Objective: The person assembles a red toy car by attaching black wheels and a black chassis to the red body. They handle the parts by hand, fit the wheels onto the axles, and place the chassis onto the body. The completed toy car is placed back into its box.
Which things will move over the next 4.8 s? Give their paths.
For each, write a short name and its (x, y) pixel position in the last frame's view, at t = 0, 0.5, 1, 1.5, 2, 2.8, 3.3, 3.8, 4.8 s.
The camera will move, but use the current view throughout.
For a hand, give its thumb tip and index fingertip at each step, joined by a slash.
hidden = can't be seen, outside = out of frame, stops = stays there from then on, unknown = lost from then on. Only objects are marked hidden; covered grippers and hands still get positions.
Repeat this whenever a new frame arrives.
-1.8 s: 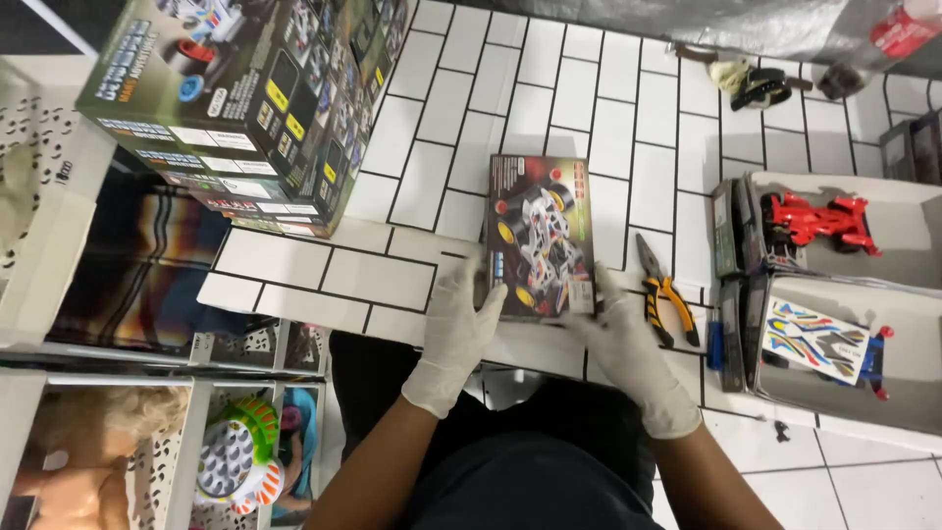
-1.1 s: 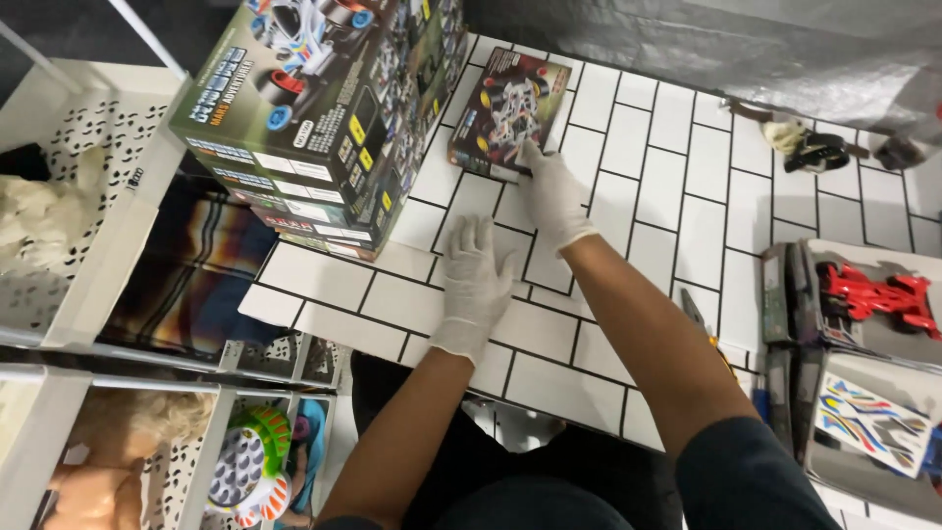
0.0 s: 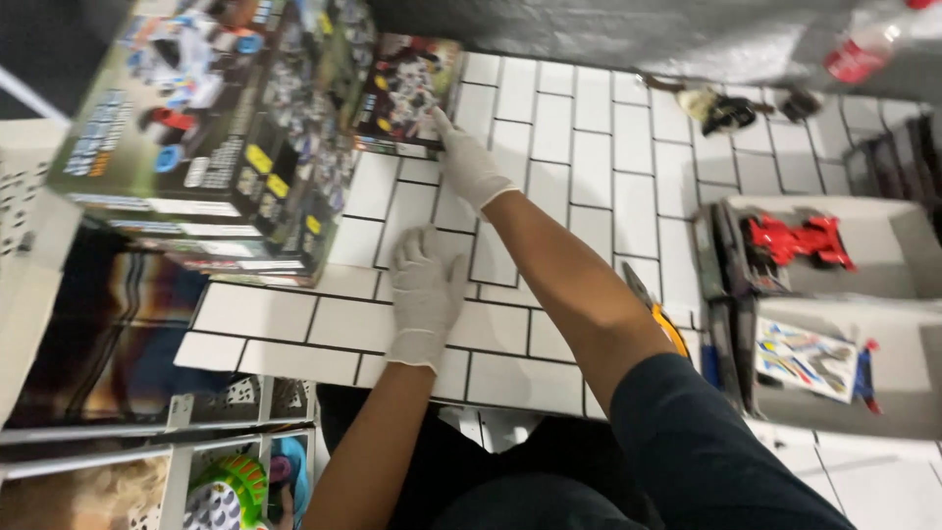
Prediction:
closed toy car kit box: (409, 93) (412, 122) stops
open grey cardboard tray: (832, 246) (832, 246) (830, 253) (623, 226) (522, 312) (525, 320) stops
red toy car body: (798, 240) (798, 240) (798, 240) (623, 204) (505, 288) (513, 303) (518, 306) (517, 307) (523, 314)
black toy car chassis: hidden hidden hidden (626, 232) (510, 311) (515, 319) (519, 324) hidden hidden
red and white sticker sheet: hidden hidden hidden (648, 337) (550, 423) (541, 430) stops
left hand: (464, 262)/(428, 227) (466, 270)/(437, 236) (472, 269)/(457, 242) (528, 294)/(515, 270) (504, 336)/(492, 308) (538, 360)/(516, 318) stops
right hand: (442, 154)/(434, 109) (686, 246)/(717, 236) (759, 252)/(755, 258) (619, 327)/(617, 321) (551, 421)/(565, 401) (535, 259)/(541, 258) (543, 275)/(537, 267) (493, 270)/(497, 264) (477, 273)/(483, 268)

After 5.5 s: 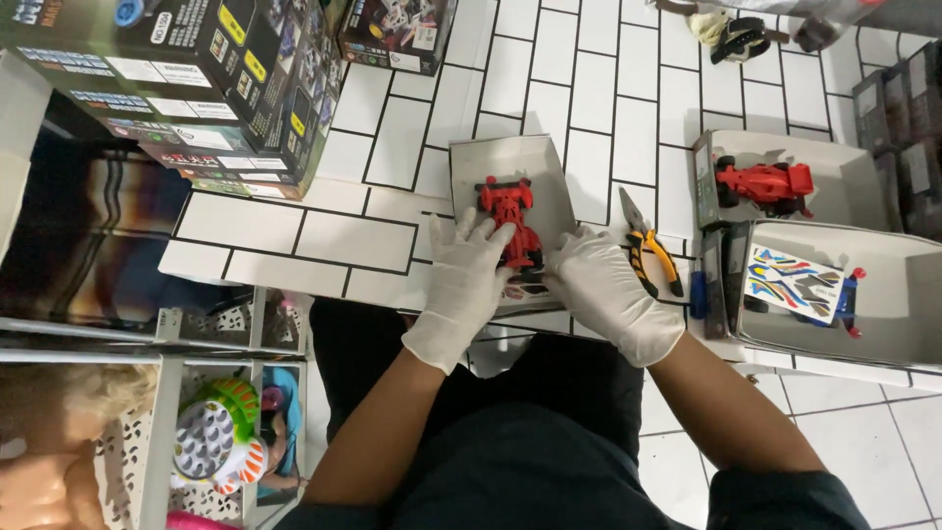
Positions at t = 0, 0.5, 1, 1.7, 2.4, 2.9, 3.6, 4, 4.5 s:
red toy car body: (512, 222) (512, 220) (512, 219) (503, 215) (502, 215) (510, 218) (514, 213) (540, 187) (518, 181)
black toy car chassis: (514, 231) (514, 230) (513, 229) hidden hidden (510, 228) (515, 220) (537, 194) (518, 191)
left hand: (509, 275)/(512, 228) (492, 261)/(514, 225) (493, 251)/(513, 221) (498, 249)/(500, 228) (492, 250)/(497, 228) (496, 252)/(503, 227) (521, 241)/(502, 228) (534, 206)/(503, 181) (540, 191)/(526, 171)
right hand: (553, 283)/(560, 273) (555, 279)/(560, 270) (549, 278)/(555, 267) (491, 282)/(496, 271) (489, 286)/(484, 266) (531, 272)/(527, 236) (530, 261)/(535, 250) (558, 249)/(568, 243) (557, 245)/(575, 227)

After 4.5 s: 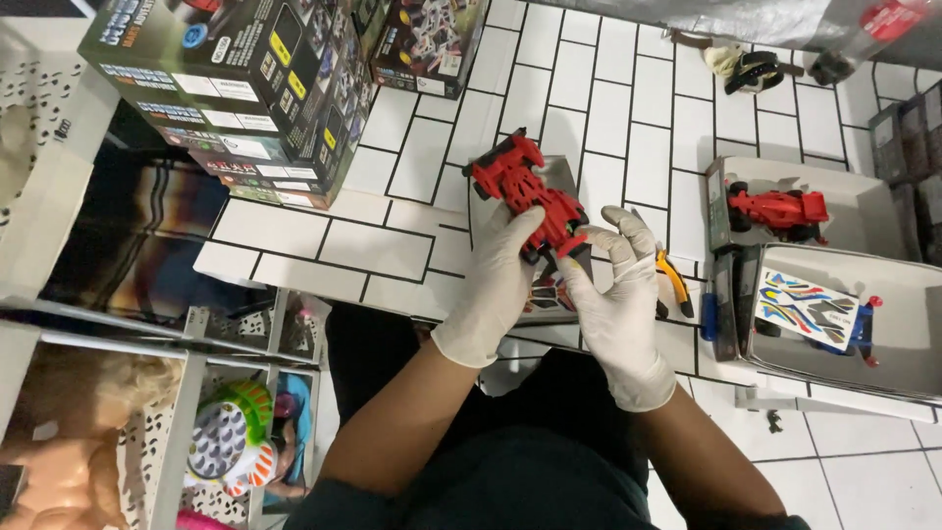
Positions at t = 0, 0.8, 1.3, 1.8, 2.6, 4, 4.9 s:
red toy car body: (528, 193) (517, 190) (500, 187) (523, 188) (526, 203) (563, 222) (552, 241)
black toy car chassis: (528, 202) (515, 198) (500, 192) (520, 188) (525, 205) (527, 219) (494, 198)
black wheel with metal axle: hidden hidden hidden hidden hidden (492, 210) (452, 176)
left hand: (549, 202)/(536, 184) (538, 198)/(499, 196) (536, 189)/(504, 184) (545, 221)/(532, 203) (517, 207)/(513, 200) (518, 219)/(496, 219) (469, 169)/(468, 170)
right hand: (564, 255)/(581, 237) (557, 236)/(566, 240) (552, 256)/(568, 223) (549, 255)/(552, 258) (538, 270)/(555, 216) (569, 227)/(576, 201) (649, 209)/(629, 213)

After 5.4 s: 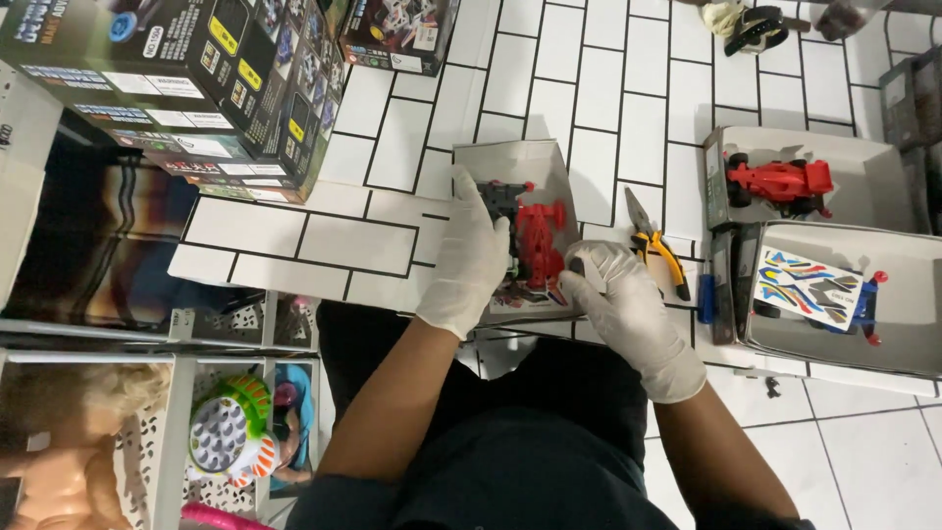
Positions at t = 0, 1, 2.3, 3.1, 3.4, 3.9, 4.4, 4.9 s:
black toy car chassis: (508, 233) (491, 229) (491, 229) (477, 247) (464, 247) (482, 247) (486, 250) (504, 263)
black wheel with metal axle: (444, 182) (471, 211) hidden (467, 213) (456, 207) (433, 195) (475, 210) (490, 227)
left hand: (503, 223)/(458, 169) (557, 180)/(562, 195) (548, 158)/(538, 166) (441, 190)/(445, 176) (475, 196)/(459, 175) (446, 204)/(447, 186) (488, 197)/(485, 168) (494, 222)/(502, 238)
right hand: (558, 267)/(564, 252) (558, 195)/(562, 184) (557, 174)/(550, 164) (473, 213)/(474, 194) (447, 212)/(452, 172) (480, 212)/(472, 182) (477, 204)/(472, 172) (571, 165)/(561, 153)

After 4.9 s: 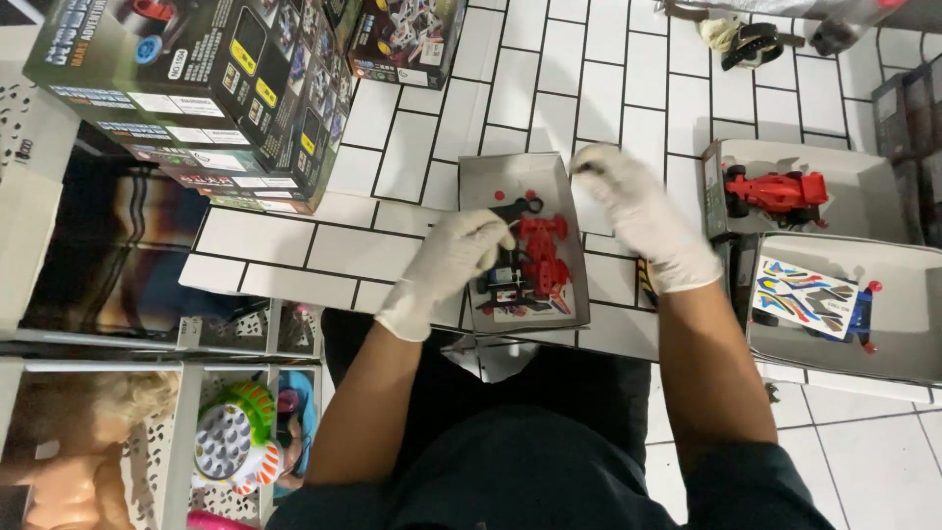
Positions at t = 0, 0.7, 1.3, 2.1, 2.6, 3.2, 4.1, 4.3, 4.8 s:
black toy car chassis: (509, 261) (509, 261) (509, 261) (509, 261) (503, 259) (509, 239) (511, 252) (497, 245) (497, 241)
black wheel with metal axle: (500, 236) (559, 192) (543, 192) (528, 189) hidden hidden hidden hidden hidden
left hand: (504, 230)/(512, 246) (557, 179)/(567, 201) (540, 177)/(542, 193) (525, 172)/(520, 185) (494, 180)/(490, 185) (535, 222)/(527, 187) (519, 223)/(522, 205) (493, 224)/(498, 206) (498, 217)/(498, 200)
right hand: (579, 175)/(569, 164) (563, 195)/(558, 182) (543, 190)/(537, 184) (540, 189)/(531, 184) (498, 228)/(494, 203) (517, 218)/(522, 199) (524, 214)/(519, 204) (559, 185)/(548, 172) (512, 221)/(511, 209)

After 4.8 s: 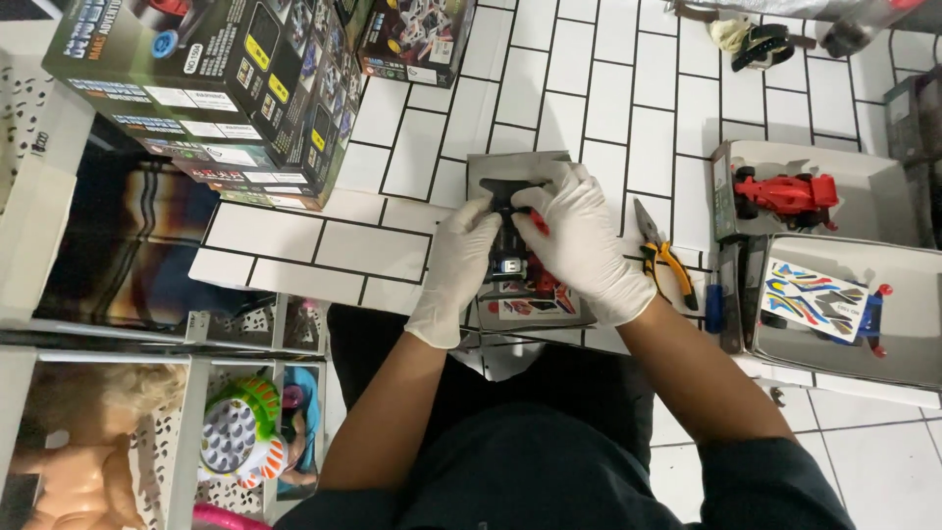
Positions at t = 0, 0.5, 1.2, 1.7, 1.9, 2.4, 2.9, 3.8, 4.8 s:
black toy car chassis: (508, 236) (505, 237) (507, 236) (496, 228) (502, 222) (527, 238) (530, 235) (517, 231) (677, 297)
left hand: (506, 213)/(506, 196) (505, 216)/(502, 201) (511, 219)/(512, 205) (485, 208)/(479, 196) (492, 203)/(484, 187) (527, 217)/(526, 208) (536, 212)/(530, 205) (534, 205)/(534, 200) (690, 268)/(701, 271)
right hand: (520, 218)/(519, 205) (516, 217)/(517, 213) (523, 220)/(523, 214) (545, 215)/(545, 190) (523, 256)/(528, 223) (530, 242)/(525, 230) (532, 238)/(527, 225) (531, 237)/(531, 222) (691, 297)/(696, 282)

